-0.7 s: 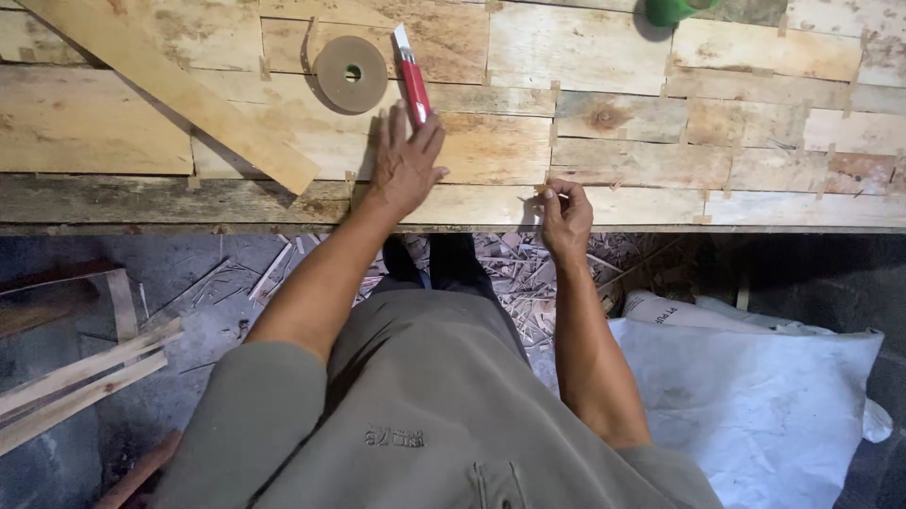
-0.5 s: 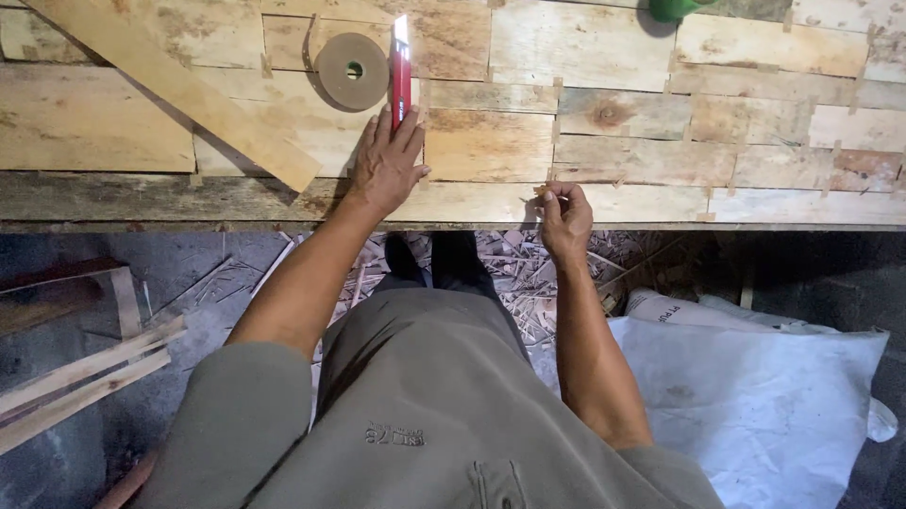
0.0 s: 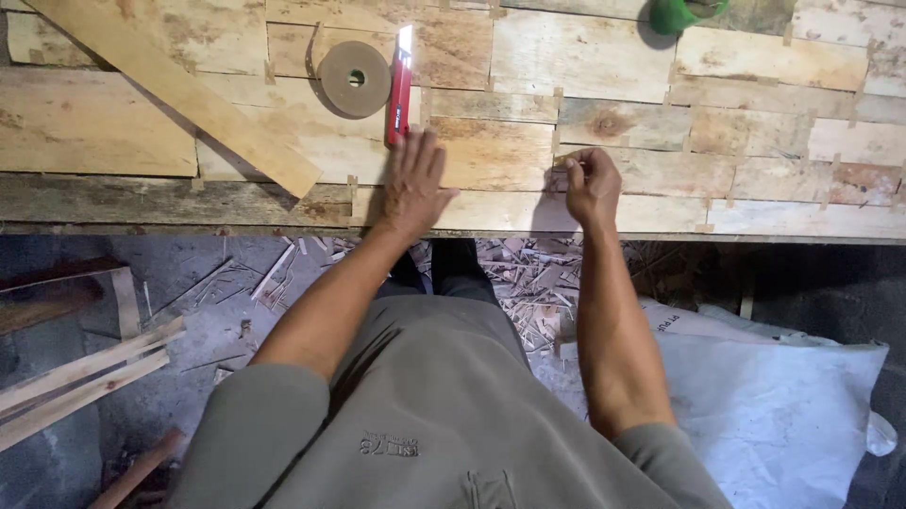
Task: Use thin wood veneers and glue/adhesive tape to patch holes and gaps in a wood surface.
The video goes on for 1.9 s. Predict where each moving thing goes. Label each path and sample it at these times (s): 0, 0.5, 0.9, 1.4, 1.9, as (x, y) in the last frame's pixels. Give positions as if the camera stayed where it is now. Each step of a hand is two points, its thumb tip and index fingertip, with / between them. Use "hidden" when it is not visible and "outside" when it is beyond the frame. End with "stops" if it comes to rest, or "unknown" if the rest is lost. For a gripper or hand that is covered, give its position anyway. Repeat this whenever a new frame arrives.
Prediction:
small piece of brown tape: (561, 165) (553, 117) (551, 126) (549, 125) (544, 124)
left hand: (458, 191)/(441, 145) (535, 195)/(535, 154) (547, 192)/(545, 156) stops
right hand: (571, 161)/(572, 163) (568, 114)/(563, 116) (558, 121)/(558, 121) (550, 121)/(570, 122) (544, 121)/(571, 123)

